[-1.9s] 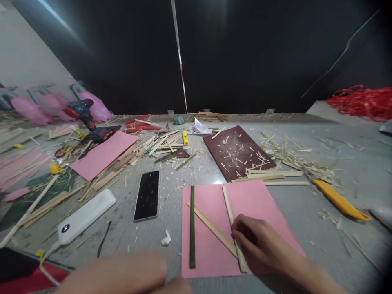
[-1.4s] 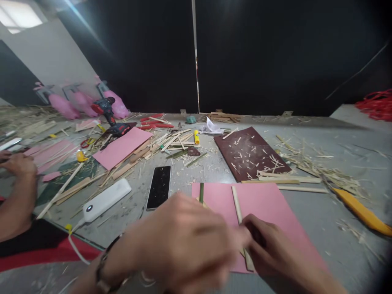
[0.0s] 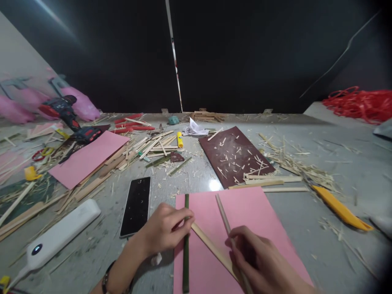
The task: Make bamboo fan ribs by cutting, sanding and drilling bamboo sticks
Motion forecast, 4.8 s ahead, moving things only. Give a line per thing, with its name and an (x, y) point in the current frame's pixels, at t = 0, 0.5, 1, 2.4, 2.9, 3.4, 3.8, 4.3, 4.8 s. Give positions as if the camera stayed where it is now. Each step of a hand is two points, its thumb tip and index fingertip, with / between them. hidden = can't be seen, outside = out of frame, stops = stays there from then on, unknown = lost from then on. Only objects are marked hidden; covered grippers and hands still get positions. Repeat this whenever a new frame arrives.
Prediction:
pink paper fan with bamboo ribs: hidden hidden hidden hidden hidden (175, 213) (199, 207) (208, 178) (184, 170)
pale bamboo strip: (231, 238) (234, 234) (229, 233) (233, 227) (234, 224) (236, 218) (234, 218) (230, 218) (230, 218)
left hand: (193, 223)/(197, 223) (200, 231)/(201, 232) (200, 230)/(202, 230) unknown
right hand: (232, 249)/(230, 247) (236, 246)/(232, 243) (234, 244)/(230, 238) (239, 237)/(234, 238) (241, 232)/(236, 230) (238, 243)/(232, 223) (231, 226)/(228, 231) (228, 200)/(225, 205) (208, 210)/(203, 202)

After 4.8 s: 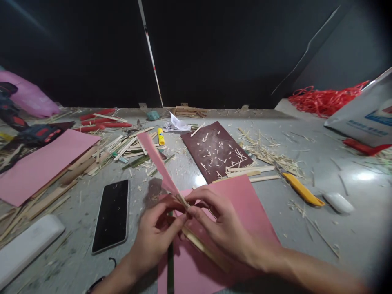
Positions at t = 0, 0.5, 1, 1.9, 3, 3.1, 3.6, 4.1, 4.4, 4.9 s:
pink paper fan with bamboo ribs: (162, 170) (169, 169) (173, 167) (149, 166) (165, 168) (166, 168) (170, 169) (165, 175) (172, 180) (167, 169)
left hand: (188, 215)/(188, 210) (178, 216)/(179, 216) (179, 217)/(180, 219) (178, 219)/(178, 226) (179, 220)/(178, 218) (179, 220)/(179, 218) (177, 220)/(182, 219) (178, 221)/(187, 217) (177, 219)/(188, 213) (177, 222)/(178, 223)
right hand: (190, 210)/(184, 202) (191, 223)/(188, 215) (192, 222)/(189, 218) (194, 229)/(190, 223) (192, 218)/(189, 216) (190, 218)/(189, 216) (190, 216)/(188, 216) (190, 214)/(187, 216) (184, 216)/(184, 219) (185, 220)/(182, 216)

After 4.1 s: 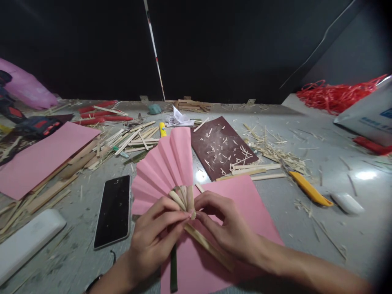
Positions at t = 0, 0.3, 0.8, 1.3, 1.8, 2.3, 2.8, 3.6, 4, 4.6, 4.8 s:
pink paper fan with bamboo ribs: (168, 171) (176, 177) (171, 166) (167, 164) (173, 163) (163, 170) (160, 171) (173, 173) (173, 178) (179, 165) (181, 166)
left hand: (183, 220)/(193, 217) (181, 218)/(193, 213) (181, 221)/(183, 222) (188, 219)/(189, 217) (190, 215)/(189, 213) (189, 213)/(188, 209) (191, 216)/(190, 210) (190, 219)/(190, 216) (191, 230)/(196, 220) (181, 204)/(184, 221) (176, 201)/(176, 215)
right hand: (195, 213)/(192, 215) (189, 216)/(188, 217) (191, 219)/(187, 215) (192, 221)/(187, 218) (194, 216)/(190, 216) (196, 217)/(197, 214) (197, 218)/(195, 217) (200, 201)/(202, 203) (197, 218)/(196, 215) (208, 191)/(209, 198) (197, 203)/(196, 205)

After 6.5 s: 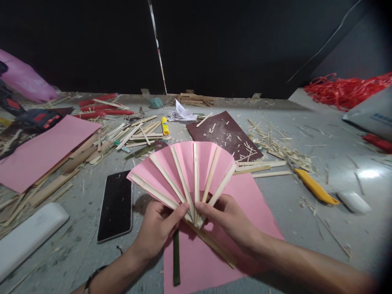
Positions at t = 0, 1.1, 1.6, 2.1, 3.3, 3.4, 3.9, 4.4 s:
pink paper fan with bamboo ribs: (186, 176) (184, 173) (178, 169) (163, 167) (183, 180) (183, 181) (192, 180) (195, 183)
left hand: (189, 203)/(182, 223) (181, 192)/(180, 217) (179, 191)/(178, 213) (174, 198)/(177, 215) (186, 205)/(187, 220) (189, 210)/(188, 227) (193, 213)/(192, 229) (202, 224)/(200, 240)
right hand: (195, 205)/(192, 213) (220, 211)/(218, 203) unknown

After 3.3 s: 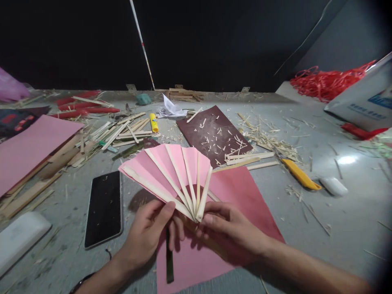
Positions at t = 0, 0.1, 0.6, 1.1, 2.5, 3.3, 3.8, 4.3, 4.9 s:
pink paper fan with bamboo ribs: (173, 177) (174, 178) (182, 176) (186, 179) (181, 182) (137, 169) (138, 168) (137, 165) (120, 164)
bamboo strip with green back: (169, 249) (169, 249) (169, 249) (169, 249) (169, 249) (169, 249) (169, 249) (169, 249) (183, 238)
pale bamboo strip: (214, 197) (214, 197) (214, 197) (214, 197) (214, 197) (223, 200) (227, 201) (228, 204) (229, 209)
left hand: (176, 202)/(178, 217) (180, 206)/(180, 224) (184, 210)/(183, 225) (194, 219)/(192, 235) (195, 221)/(190, 236) (117, 199)/(114, 212) (140, 201)/(143, 191) (136, 197)/(137, 193) (176, 217)/(174, 226)
right hand: (204, 220)/(193, 218) (203, 220)/(192, 218) (205, 230)/(196, 219) (202, 239)/(194, 222) (206, 240)/(193, 218) (229, 207)/(223, 207) (230, 206)/(225, 205) (230, 206)/(223, 204) (230, 212)/(224, 204)

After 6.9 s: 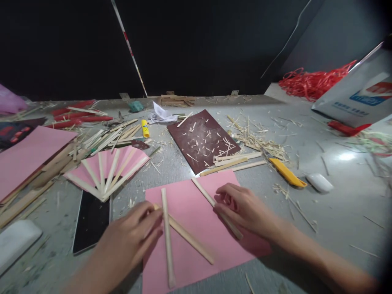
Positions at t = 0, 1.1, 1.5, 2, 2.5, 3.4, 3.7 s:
bamboo strip with green back: (167, 235) (182, 226) (181, 224) (183, 224) (195, 224) (211, 209) (210, 207)
pale bamboo strip: (216, 207) (223, 221) (223, 220) (223, 220) (227, 220) (227, 218) (228, 215)
yellowish flat bamboo strip: (184, 234) (184, 234) (184, 234) (184, 234) (184, 234) (184, 234) (196, 219)
left hand: (154, 223)/(161, 215) (175, 215)/(184, 213) (174, 215)/(183, 211) (178, 218)/(185, 216) (190, 222)/(196, 218) (208, 208)/(212, 209) (204, 223)/(207, 225)
right hand: (219, 203)/(217, 201) (222, 215)/(229, 213) (222, 213)/(230, 216) (226, 232)/(215, 232) (237, 235)/(219, 233) (233, 233)/(218, 230) (234, 232)/(220, 227)

